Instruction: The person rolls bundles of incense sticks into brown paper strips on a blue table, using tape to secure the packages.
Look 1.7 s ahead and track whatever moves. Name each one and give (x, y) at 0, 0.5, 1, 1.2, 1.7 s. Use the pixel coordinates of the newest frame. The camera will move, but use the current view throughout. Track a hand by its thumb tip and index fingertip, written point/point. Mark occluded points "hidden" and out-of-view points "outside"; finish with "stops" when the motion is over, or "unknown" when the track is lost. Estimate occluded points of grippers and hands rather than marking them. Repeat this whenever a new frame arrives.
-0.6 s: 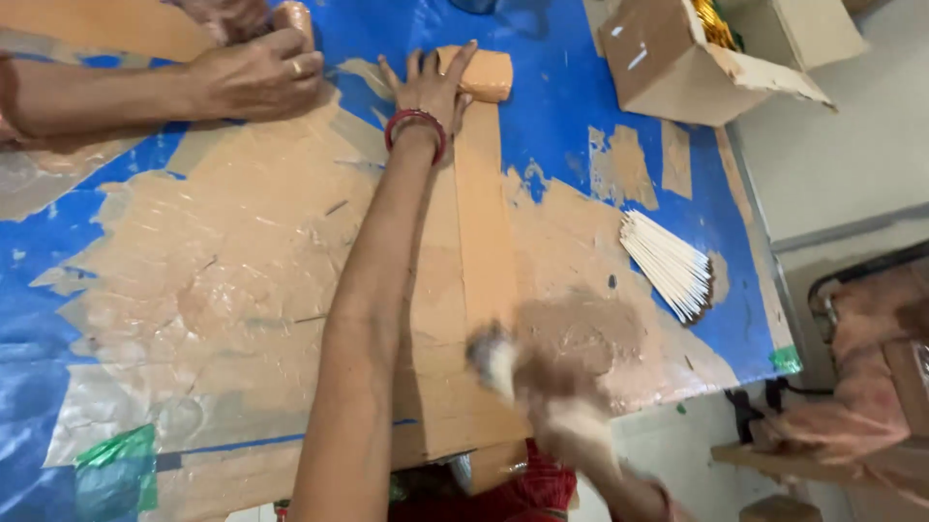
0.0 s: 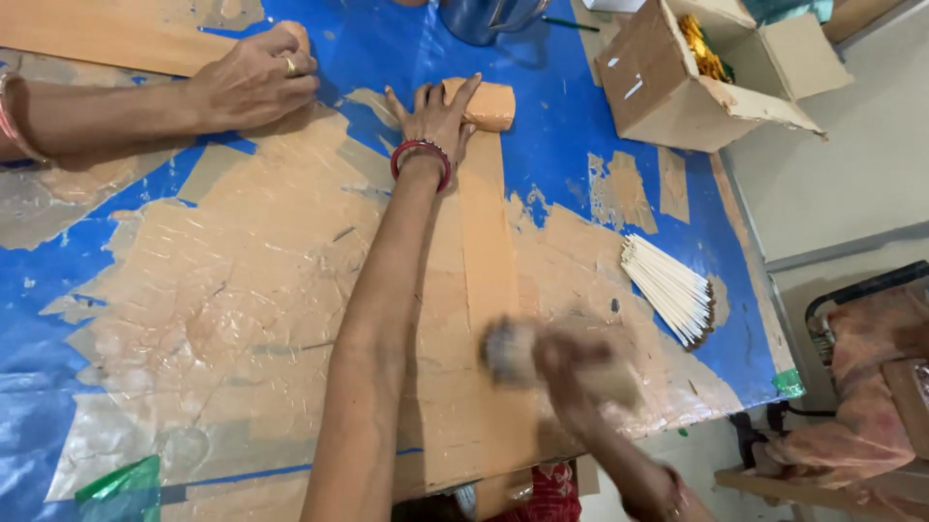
bundle of white incense sticks with dark tips: (555, 365) (521, 168) (580, 142) (590, 177) (577, 157)
brown paper roll with trailing strip: (479, 104) (478, 100) (488, 96) (486, 93) (464, 123)
left hand: (469, 126)/(475, 73) (469, 125)/(476, 69) (477, 121)/(491, 65) (472, 120)/(495, 69) (481, 107)/(467, 109)
right hand: (540, 339)/(555, 341) (499, 144)/(520, 146) (543, 143)/(543, 123) (541, 174)/(559, 152) (515, 156)/(542, 116)

